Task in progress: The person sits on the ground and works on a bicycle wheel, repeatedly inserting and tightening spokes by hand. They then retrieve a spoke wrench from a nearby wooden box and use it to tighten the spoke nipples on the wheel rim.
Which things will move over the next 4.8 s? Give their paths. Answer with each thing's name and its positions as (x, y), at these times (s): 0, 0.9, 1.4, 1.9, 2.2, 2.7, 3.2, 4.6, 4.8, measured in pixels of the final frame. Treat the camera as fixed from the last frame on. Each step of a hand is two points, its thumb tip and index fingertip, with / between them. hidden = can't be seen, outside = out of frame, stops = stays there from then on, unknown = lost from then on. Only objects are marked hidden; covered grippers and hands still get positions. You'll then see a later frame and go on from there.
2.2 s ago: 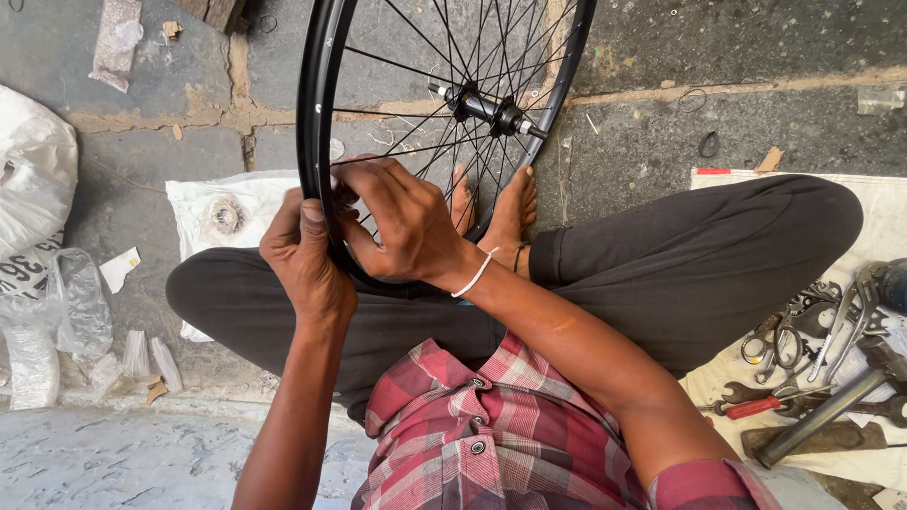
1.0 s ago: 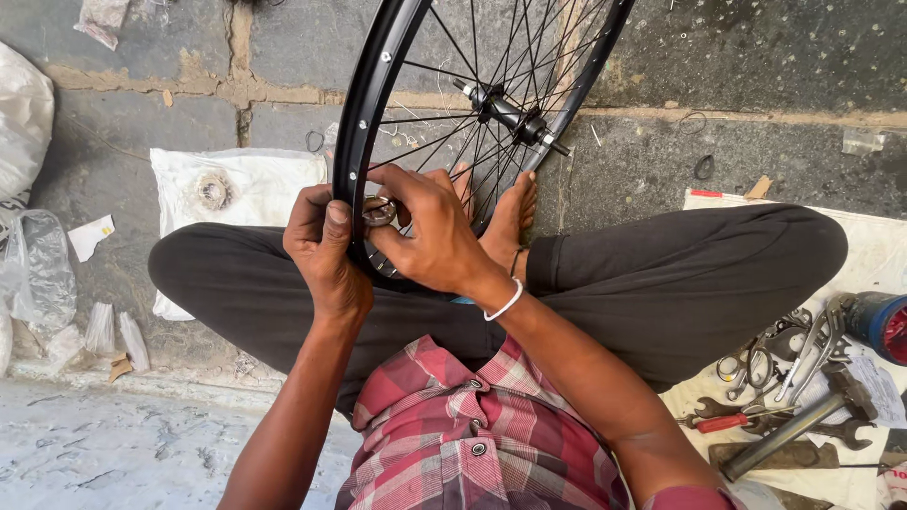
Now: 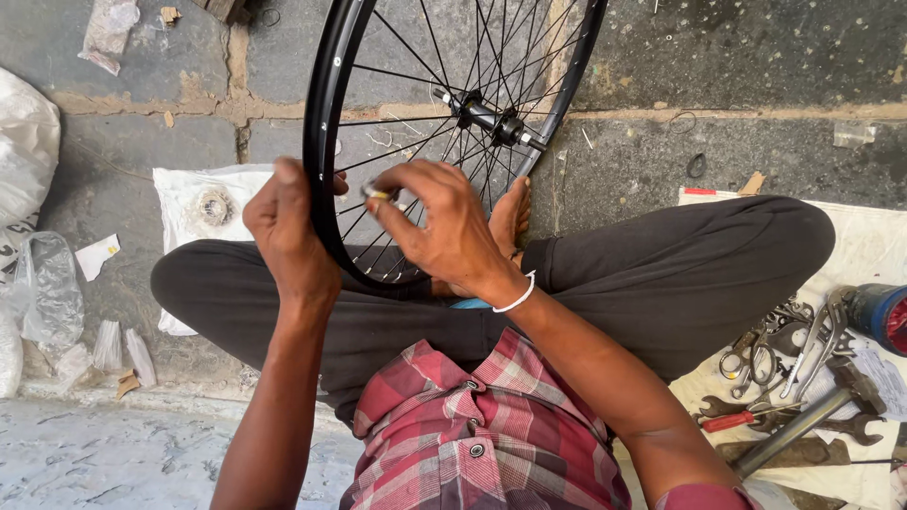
round metal spoke wrench: (377, 191) (349, 204) (355, 211) (350, 205) (407, 174) (364, 223) (366, 217) (333, 171) (340, 174)
left hand: (286, 171)/(329, 185) (303, 206)/(313, 202) (312, 209)/(326, 200) (301, 204)/(323, 194) (311, 183)/(330, 205) (332, 219)/(346, 224) (325, 219)/(343, 209) (292, 175)/(307, 181) (297, 176)/(315, 175)
right hand: (371, 204)/(379, 186) (360, 219)/(347, 168) (355, 224)/(340, 172) (355, 233)/(352, 197) (401, 204)/(412, 171) (374, 232)/(368, 211) (376, 220)/(361, 177) (348, 201)/(342, 145) (354, 201)/(352, 181)

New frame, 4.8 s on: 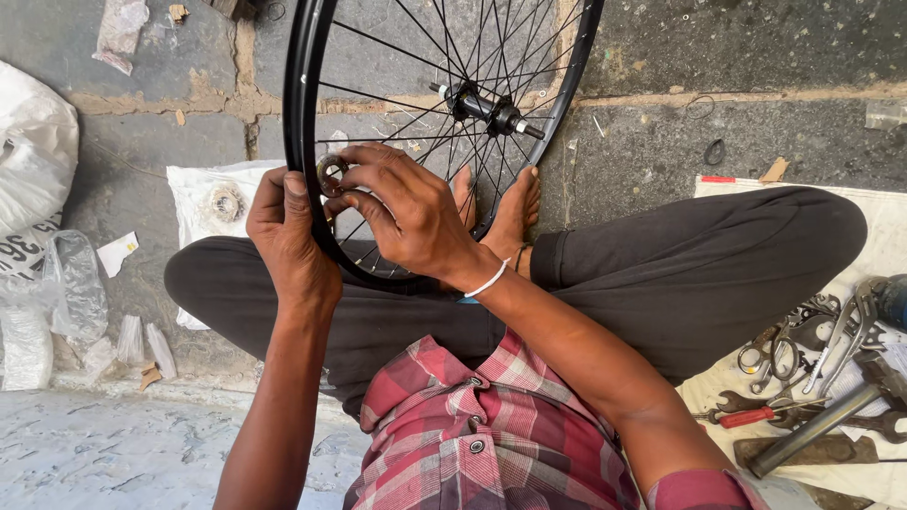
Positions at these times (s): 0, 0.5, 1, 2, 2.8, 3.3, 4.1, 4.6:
round metal spoke wrench: (333, 174) (347, 178) (335, 170) (352, 199) (355, 205) (356, 205) (344, 210) (330, 203)
left hand: (292, 177)/(311, 176) (308, 181)/(326, 170) (302, 184)/(314, 164) (320, 199)/(338, 219) (315, 201)/(332, 204) (318, 200)/(335, 200) (303, 205)/(321, 213) (289, 202)/(311, 197)
right hand: (348, 201)/(345, 181) (350, 191)/(350, 151) (352, 207)/(355, 171) (377, 228)/(367, 189) (371, 233)/(359, 194) (358, 228)/(347, 173) (355, 222)/(340, 185) (345, 215)/(339, 184)

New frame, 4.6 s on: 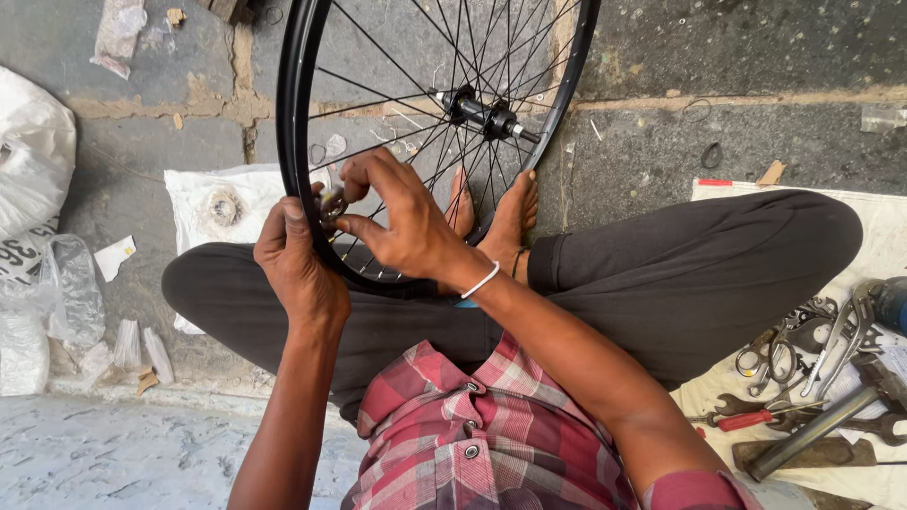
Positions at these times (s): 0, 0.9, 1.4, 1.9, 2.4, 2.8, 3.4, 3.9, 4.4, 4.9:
round metal spoke wrench: (332, 203) (331, 200) (341, 202) (348, 208) (417, 155) (355, 207) (356, 207) (343, 208) (344, 204) (348, 200)
left hand: (290, 201)/(312, 196) (288, 203)/(306, 204) (295, 204)/(311, 204) (309, 207)/(320, 197) (312, 185)/(349, 207) (314, 215)/(336, 206) (312, 214)/(333, 200) (303, 209)/(325, 203) (300, 207)/(322, 204) (298, 190)/(320, 188)
right hand: (347, 214)/(341, 184) (347, 228)/(332, 189) (345, 213)/(337, 171) (347, 229)/(329, 179) (396, 186)/(408, 153) (370, 226)/(361, 188) (368, 222)/(359, 181) (353, 215)/(331, 170) (354, 219)/(332, 182) (347, 222)/(355, 186)

